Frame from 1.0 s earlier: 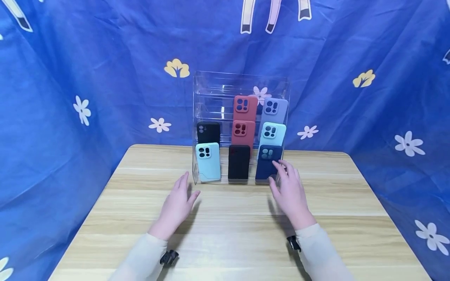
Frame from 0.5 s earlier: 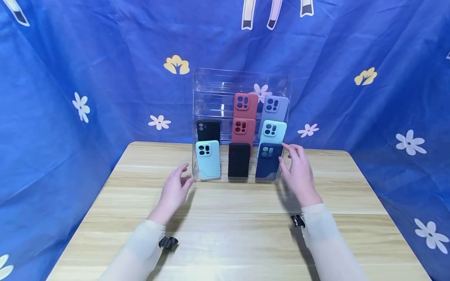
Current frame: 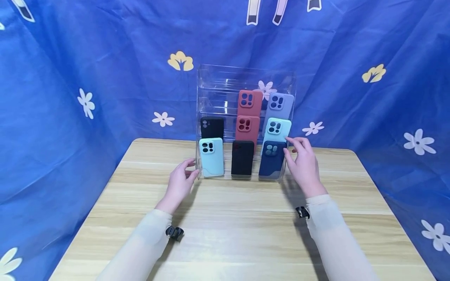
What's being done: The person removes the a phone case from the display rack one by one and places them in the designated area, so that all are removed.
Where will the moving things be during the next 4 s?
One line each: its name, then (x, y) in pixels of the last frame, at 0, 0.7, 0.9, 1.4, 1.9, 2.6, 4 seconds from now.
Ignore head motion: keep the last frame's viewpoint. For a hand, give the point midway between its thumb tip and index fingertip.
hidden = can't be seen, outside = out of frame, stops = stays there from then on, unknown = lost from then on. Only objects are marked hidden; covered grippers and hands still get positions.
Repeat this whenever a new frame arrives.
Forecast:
dark blue phone case: (272, 159) (272, 159) (272, 160) (273, 159) (274, 158) (269, 155) (215, 196)
right hand: (274, 143) (273, 145) (273, 146) (275, 146) (275, 145) (270, 142) (214, 174)

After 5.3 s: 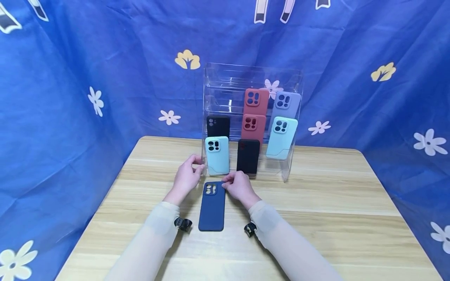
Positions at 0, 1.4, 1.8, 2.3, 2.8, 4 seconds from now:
right hand: (210, 184) (221, 172) (235, 150) (243, 140) stops

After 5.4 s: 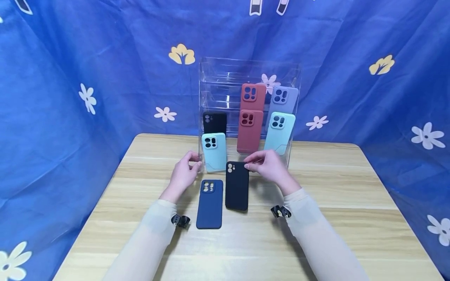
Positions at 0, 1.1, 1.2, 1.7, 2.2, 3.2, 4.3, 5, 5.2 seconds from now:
black phone case: (237, 186) (236, 204) stops
mint green phone case: (214, 152) (214, 152) (214, 152) (214, 152) (214, 152) (214, 152) (215, 153) (220, 153) (224, 151)
right hand: (233, 165) (230, 182) (230, 182) (232, 184) (231, 181) (212, 140) (211, 138) (217, 140) (221, 139)

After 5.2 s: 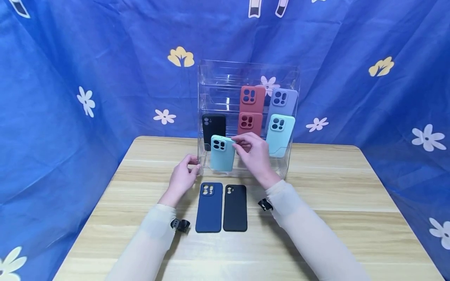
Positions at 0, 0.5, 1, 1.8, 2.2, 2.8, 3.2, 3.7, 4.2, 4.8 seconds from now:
mint green phone case: (223, 154) (237, 158) (259, 174) (264, 197) (263, 205) stops
right hand: (221, 141) (239, 144) (263, 157) (265, 176) (260, 182) (258, 184) (259, 185) (262, 166) (277, 135) (281, 120)

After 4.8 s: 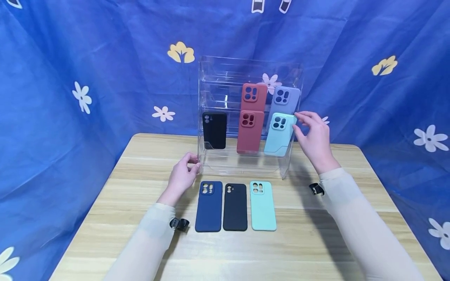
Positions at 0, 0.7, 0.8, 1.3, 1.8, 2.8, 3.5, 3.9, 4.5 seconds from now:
mint green phone case: (280, 134) (279, 137) (280, 137) (281, 135) (285, 128) (293, 176) (291, 198) (289, 203) (289, 206)
right hand: (284, 119) (284, 120) (283, 120) (284, 121) (294, 115) (294, 154) (289, 175) (284, 180) (282, 184)

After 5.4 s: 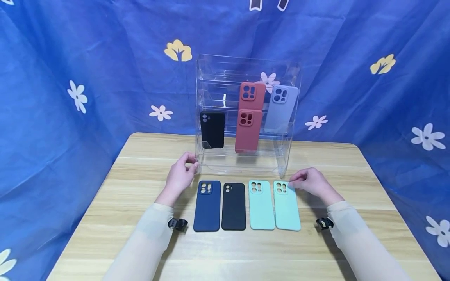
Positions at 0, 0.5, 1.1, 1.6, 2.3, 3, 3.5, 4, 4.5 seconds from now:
red phone case: (248, 131) (248, 131) (248, 131) (248, 131) (249, 131) (256, 130) (268, 131) (287, 145) (304, 160)
right hand: (278, 183) (260, 166) (250, 122) (247, 113) (249, 115) (259, 115) (274, 115) (294, 126) (309, 141)

